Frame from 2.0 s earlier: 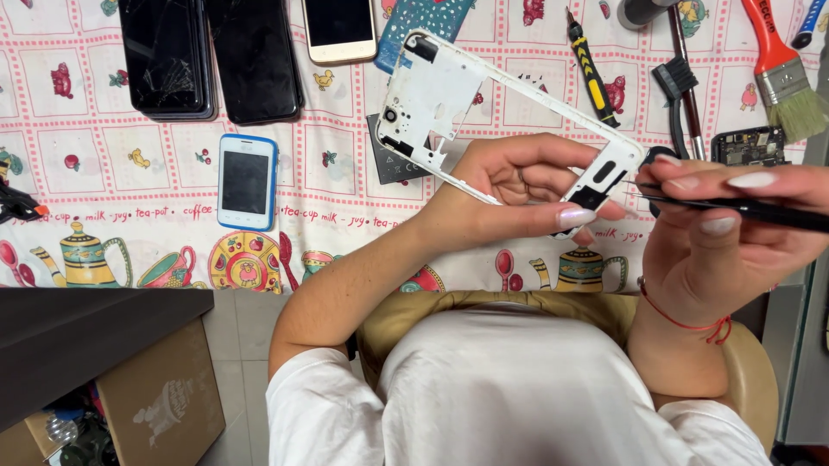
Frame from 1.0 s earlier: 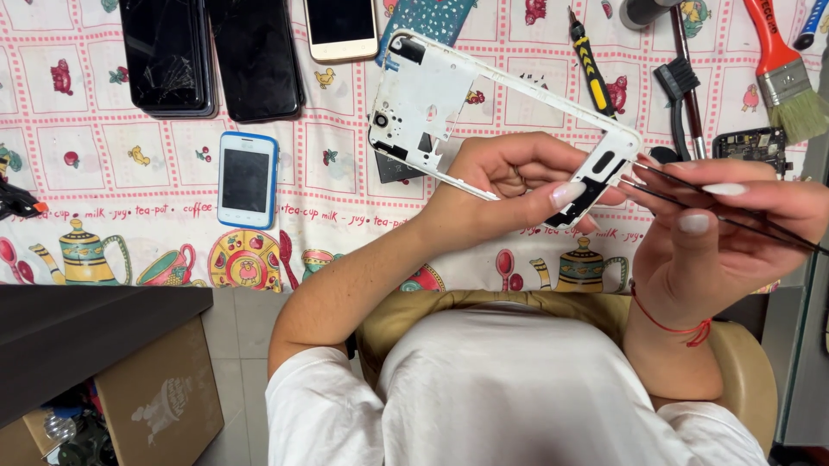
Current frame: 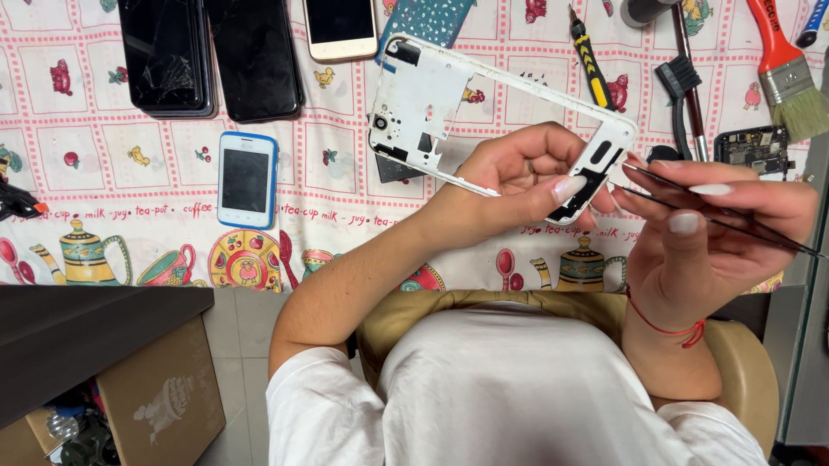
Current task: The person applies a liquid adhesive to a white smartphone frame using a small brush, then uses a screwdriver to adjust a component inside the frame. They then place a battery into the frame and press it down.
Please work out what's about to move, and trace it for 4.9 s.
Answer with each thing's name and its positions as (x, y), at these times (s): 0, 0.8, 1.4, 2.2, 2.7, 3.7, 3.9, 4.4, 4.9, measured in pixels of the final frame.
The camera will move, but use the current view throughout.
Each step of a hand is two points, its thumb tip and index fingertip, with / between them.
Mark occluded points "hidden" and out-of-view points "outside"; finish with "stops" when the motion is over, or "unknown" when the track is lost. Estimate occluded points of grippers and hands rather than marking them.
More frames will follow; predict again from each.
black tweezers: (719, 212) (727, 215) (727, 221) (732, 238) (732, 231) (728, 220) (717, 227) (725, 223) (716, 233)
left hand: (571, 189)/(585, 178) (577, 196)/(583, 192) (577, 198)/(578, 194) (580, 197)/(589, 189) (578, 196)/(585, 188) stops
right hand: (692, 204)/(727, 191) (702, 197)/(731, 196) (706, 200)/(730, 200) (710, 212)/(725, 210) (699, 208)/(729, 205) (698, 200)/(724, 204) (693, 206)/(720, 210) (696, 207)/(727, 202) (685, 212)/(716, 212)

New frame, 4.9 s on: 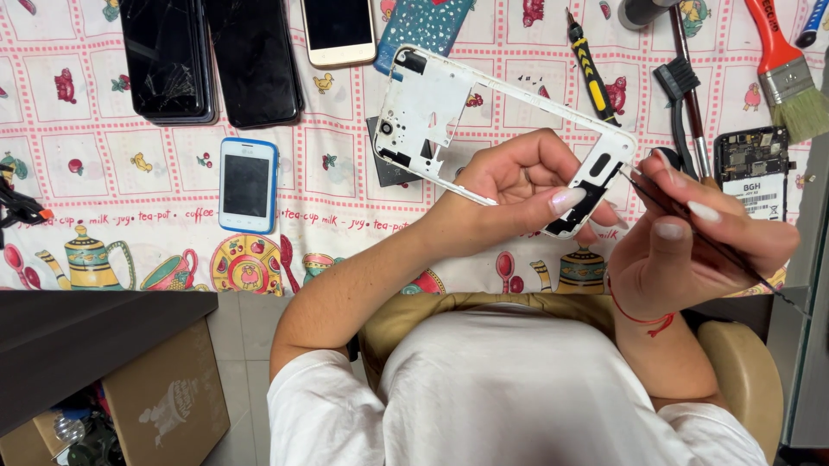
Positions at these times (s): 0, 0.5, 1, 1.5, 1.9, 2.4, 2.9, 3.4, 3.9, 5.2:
white smartphone frame: (501, 138) (503, 140) (503, 144) (502, 156) (497, 147) (497, 147) (498, 148) (497, 153) stops
black tweezers: (711, 237) (707, 233) (711, 229) (724, 215) (720, 212) (716, 214) (711, 214) (722, 203) (724, 208) (720, 221)
right hand: (680, 216)/(711, 215) (677, 213)/(709, 212) (683, 210)/(712, 211) (707, 208)/(703, 201) (695, 208)/(722, 196) (689, 206)/(718, 202) (681, 201)/(708, 202) (691, 193)/(717, 189) (698, 202)/(722, 196) (691, 210)/(716, 206)

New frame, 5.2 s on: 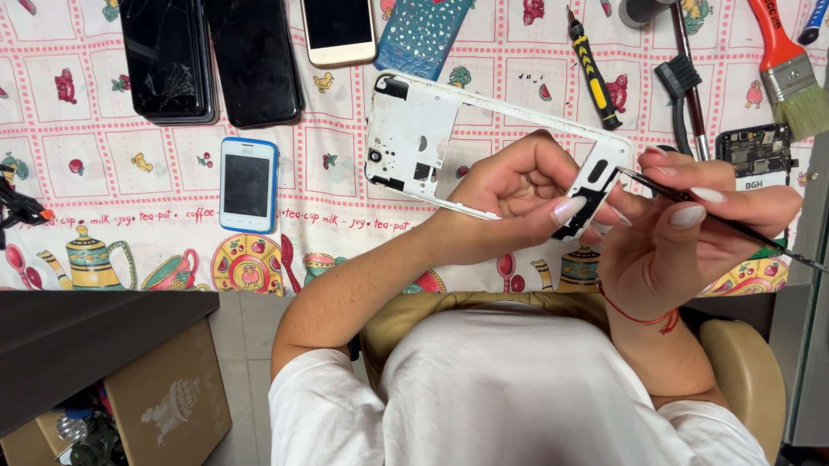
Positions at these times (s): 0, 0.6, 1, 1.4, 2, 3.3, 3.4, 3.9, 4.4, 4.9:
black tweezers: (720, 219) (721, 200) (732, 205) (724, 204) (715, 211) (725, 194) (724, 199) (720, 203) (714, 203) (720, 198)
right hand: (691, 208)/(717, 203) (696, 188)/(717, 185) (701, 198)/(724, 187) (697, 200)/(723, 190) (687, 200)/(715, 195) (688, 191)/(719, 178) (688, 194)/(719, 181) (683, 196)/(712, 186) (680, 193)/(710, 188) (692, 192)/(717, 185)

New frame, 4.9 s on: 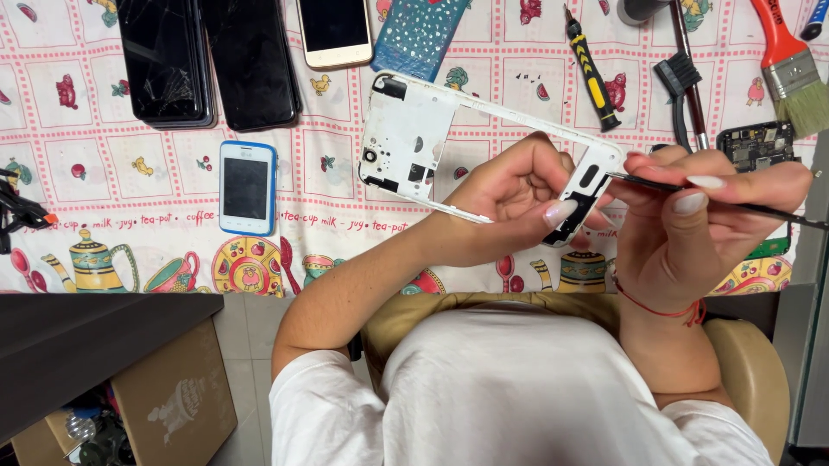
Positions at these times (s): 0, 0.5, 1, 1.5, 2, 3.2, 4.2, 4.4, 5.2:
white smartphone frame: (490, 157) (488, 154) (487, 150) (492, 151) (488, 153) (493, 156) (489, 138) (488, 131) (480, 118)
black tweezers: (718, 199) (719, 207) (719, 205) (720, 199) (731, 195) (727, 186) (752, 259) (720, 265) (637, 213)
left hand: (561, 213)/(559, 201) (559, 208)/(561, 194) (559, 206)/(561, 195) (562, 202)/(563, 195) (561, 203)/(563, 194) (565, 210)/(564, 199) (551, 192)/(560, 182) (554, 192)/(570, 159) (557, 209)/(583, 170)
right hand: (689, 194)/(715, 187) (690, 204)/(713, 192) (681, 196)/(709, 187) (683, 186)/(710, 184) (693, 193)/(718, 184) (685, 183)/(714, 176) (737, 359)/(745, 197) (720, 399)/(739, 185) (619, 222)/(632, 194)

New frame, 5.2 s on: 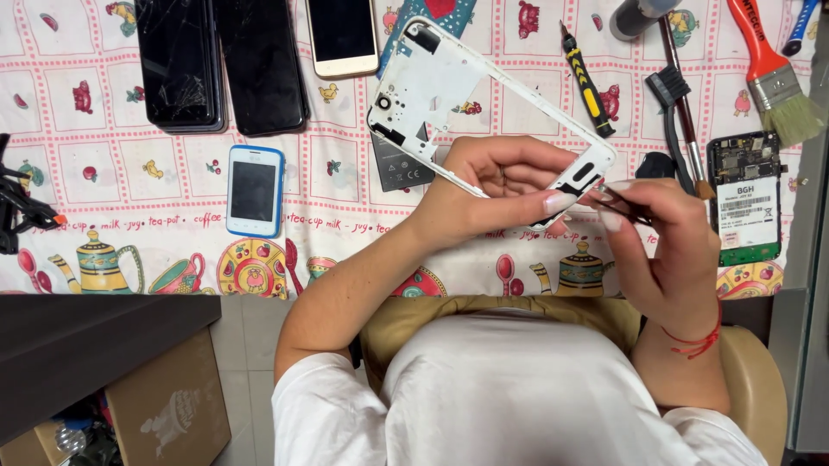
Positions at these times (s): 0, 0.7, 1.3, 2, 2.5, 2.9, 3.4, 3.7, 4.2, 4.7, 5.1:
white smartphone frame: (487, 120) (491, 128) (495, 131) (503, 126) (507, 119) (504, 114) (505, 107) (500, 110) (501, 114) (491, 104) (492, 105)
black tweezers: (635, 212) (644, 209) (637, 209) (613, 210) (601, 221) (584, 230) (592, 226) (590, 226) (589, 225) (613, 223) (603, 215)
left hand: (560, 205)/(583, 170) (564, 213)/(586, 181) (564, 216)/(587, 186) (564, 213)/(585, 187) (568, 213)/(591, 188) (565, 211)/(590, 183) (566, 198)/(591, 172) (564, 185)/(588, 170) (568, 184)/(592, 170) (556, 166)/(580, 153) (559, 167)/(585, 152)
right hand: (618, 221)/(630, 195) (619, 201)/(625, 186) (617, 200)/(620, 198) (608, 216)/(614, 223) (601, 227)/(605, 243) (587, 239)/(599, 249) (595, 239)/(561, 232) (596, 238)/(561, 245) (590, 233)/(599, 248) (578, 221)/(585, 209) (587, 218)/(586, 197)

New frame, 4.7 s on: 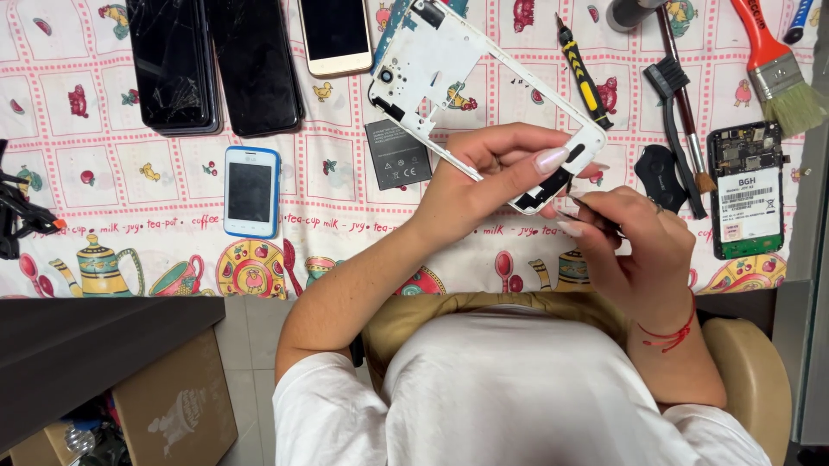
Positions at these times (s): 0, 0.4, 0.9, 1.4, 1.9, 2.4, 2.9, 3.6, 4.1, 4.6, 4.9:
black tweezers: (606, 221) (595, 214) (593, 211) (619, 210) (597, 255) (575, 254) (589, 175) (597, 214) stops
small brush with dark red handle: (679, 82) (679, 82) (679, 82) (679, 82) (679, 82) (679, 82) (679, 82) (684, 83) (700, 96) (737, 243) (715, 274)
left hand: (549, 164)/(574, 149) (553, 164)/(580, 149) (554, 167)/(576, 151) (548, 155)/(573, 147) (550, 155)/(569, 148) (552, 154)/(564, 150) (544, 142)/(561, 136) (551, 145)/(569, 136) (552, 154)/(574, 142) (557, 164)/(577, 163) (560, 167)/(573, 165)
right hand: (574, 218)/(581, 205) (583, 214)/(583, 194) (595, 214)/(590, 208) (623, 222)/(610, 189) (555, 226)/(573, 178) (527, 243)/(552, 182) (596, 189)/(588, 160) (680, 142)/(701, 130) (703, 146)/(717, 148) (698, 222)/(697, 208) (657, 234)/(648, 226)

